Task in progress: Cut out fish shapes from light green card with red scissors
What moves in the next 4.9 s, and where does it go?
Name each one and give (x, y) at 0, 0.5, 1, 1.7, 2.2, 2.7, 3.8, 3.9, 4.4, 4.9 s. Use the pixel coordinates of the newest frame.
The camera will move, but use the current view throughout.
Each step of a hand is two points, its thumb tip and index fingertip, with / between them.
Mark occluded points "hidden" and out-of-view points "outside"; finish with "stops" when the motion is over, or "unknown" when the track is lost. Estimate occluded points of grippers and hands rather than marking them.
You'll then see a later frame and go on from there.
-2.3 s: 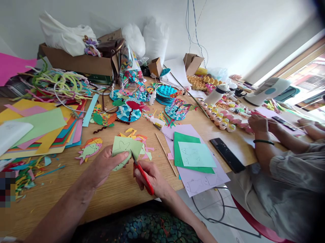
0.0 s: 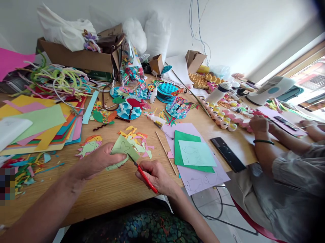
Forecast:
light green card with fish outline: (124, 151) (126, 150) (126, 150) (126, 150) (127, 150) (127, 153) (135, 153) (134, 153) (136, 152) (138, 152)
left hand: (127, 157)/(127, 159) (129, 154)/(133, 156) (129, 155)/(130, 158) (128, 153)/(134, 152) (129, 153)/(134, 152) (130, 149)/(133, 148) (136, 152)/(137, 146) (137, 153)/(139, 148) (138, 150)/(136, 147) (139, 151)/(137, 152)
right hand: (133, 174)/(147, 180) (134, 170)/(145, 182) (133, 173)/(147, 178) (134, 172)/(146, 177) (137, 170)/(147, 176) (134, 171)/(143, 179) (134, 163)/(137, 175) (133, 165)/(136, 175) (133, 162)/(129, 177) (134, 163)/(129, 176)

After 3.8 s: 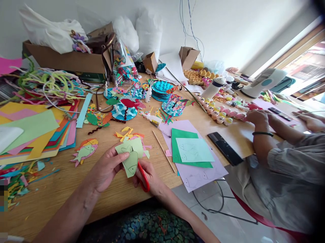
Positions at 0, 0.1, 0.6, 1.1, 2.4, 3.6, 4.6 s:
left hand: (132, 154)/(133, 147) (132, 154)/(135, 149) (134, 151)/(132, 148) (135, 152)/(133, 153) (134, 151)/(134, 152) (135, 154)/(132, 158) (136, 154)/(135, 157)
right hand: (130, 165)/(134, 177) (130, 166)/(133, 177) (130, 164)/(126, 179) (130, 165)/(126, 178) (133, 165)/(126, 177) (136, 165)/(125, 178) (135, 161)/(127, 174)

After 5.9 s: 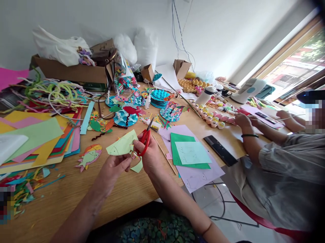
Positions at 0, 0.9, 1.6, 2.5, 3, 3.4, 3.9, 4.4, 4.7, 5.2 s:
red-handled scissors: (146, 138) (134, 145) (128, 166) (129, 164) (130, 164) (131, 164) (132, 164) (133, 165) (133, 166) (136, 168)
light green card with fish outline: (122, 144) (104, 148) (107, 145) (111, 146) stops
left hand: (133, 158)/(132, 155) (116, 145)/(115, 154) (119, 142)/(121, 148) (121, 142)/(123, 145) (122, 142)/(124, 145) (123, 142)/(124, 146) (125, 143)/(125, 146) (125, 144)/(125, 147) (124, 146)/(124, 148) (123, 148)/(124, 153)
right hand: (134, 141)/(139, 139) (123, 146)/(129, 145) (122, 160)/(126, 169) (123, 158)/(127, 167) (124, 158)/(126, 166) (124, 158)/(127, 167) (125, 158)/(129, 169) (125, 160)/(132, 171) (127, 161)/(132, 171) (128, 163)/(137, 173)

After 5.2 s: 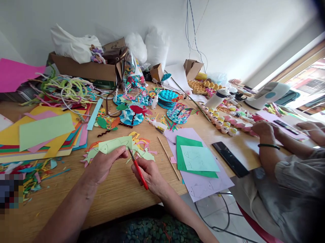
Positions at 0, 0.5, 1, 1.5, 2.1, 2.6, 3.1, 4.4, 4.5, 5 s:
red-handled scissors: (138, 169) (139, 170) (139, 170) (140, 170) (141, 171) (140, 172) (140, 172) (144, 171) (143, 171) (143, 174)
light green card with fish outline: (116, 144) (116, 145) (117, 145) (117, 145) (118, 145) (118, 146) (120, 146) (126, 155) (126, 156) (128, 159)
left hand: (126, 147)/(127, 153) (126, 148)/(126, 154) (128, 149)/(128, 150) (127, 147)/(129, 147) (128, 149)/(130, 149) (128, 150)/(130, 150) (130, 151)/(132, 150) (132, 151)/(131, 152) (132, 151)/(133, 152) (136, 149)/(133, 152)

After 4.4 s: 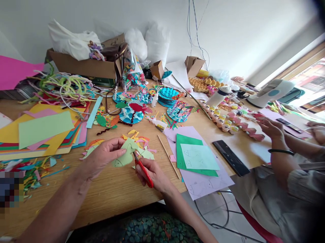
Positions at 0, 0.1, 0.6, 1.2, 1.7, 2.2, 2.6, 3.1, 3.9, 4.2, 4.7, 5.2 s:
red-handled scissors: (143, 169) (142, 169) (142, 172) (143, 173) (142, 173) (142, 174) (143, 173) (143, 175) (145, 177) (146, 176) (147, 176) (149, 177)
light green card with fish outline: (125, 153) (125, 155) (127, 157) (127, 158) (128, 161) (128, 161) (127, 162) (126, 164) (124, 167) (124, 167) (123, 169) (122, 173)
left hand: (131, 150)/(130, 150) (131, 149)/(132, 151) (135, 148)/(132, 150) (135, 148)/(135, 149) (136, 150)/(136, 152) (135, 151)/(137, 150) (136, 153)/(138, 152) (135, 155)/(138, 156) (134, 159)/(138, 158) (135, 159)/(137, 160) (136, 162)/(134, 164) (134, 166)/(130, 169)
right hand: (134, 166)/(141, 175) (133, 166)/(141, 176) (133, 165)/(139, 176) (134, 165)/(141, 176) (133, 165)/(141, 176) (134, 165)/(142, 176) (133, 167)/(142, 177) (133, 170)/(143, 178) (135, 172)/(144, 181) (135, 172)/(145, 181) (138, 173)/(148, 181) (141, 176)/(150, 181)

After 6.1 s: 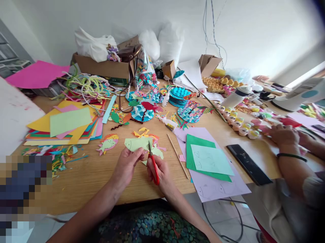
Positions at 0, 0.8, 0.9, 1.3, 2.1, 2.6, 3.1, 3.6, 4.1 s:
red-handled scissors: (153, 164) (168, 149) (166, 146) (157, 145) (151, 170) (152, 167) stops
light green card with fish outline: (138, 144) (134, 144) (137, 145) (136, 142) (133, 137) (135, 138) stops
left hand: (145, 149)/(142, 148) (140, 148)/(136, 152) (142, 150)/(138, 156) (143, 148)/(136, 155) (141, 142)/(139, 142) (144, 142)/(142, 140) stops
right hand: (147, 158)/(150, 169) (156, 152)/(159, 152) (152, 149)/(157, 147) (148, 148)/(152, 147) (143, 165)/(149, 176) (144, 161)/(147, 170) (143, 160)/(148, 170) (145, 160)/(148, 169) (145, 161)/(150, 171)

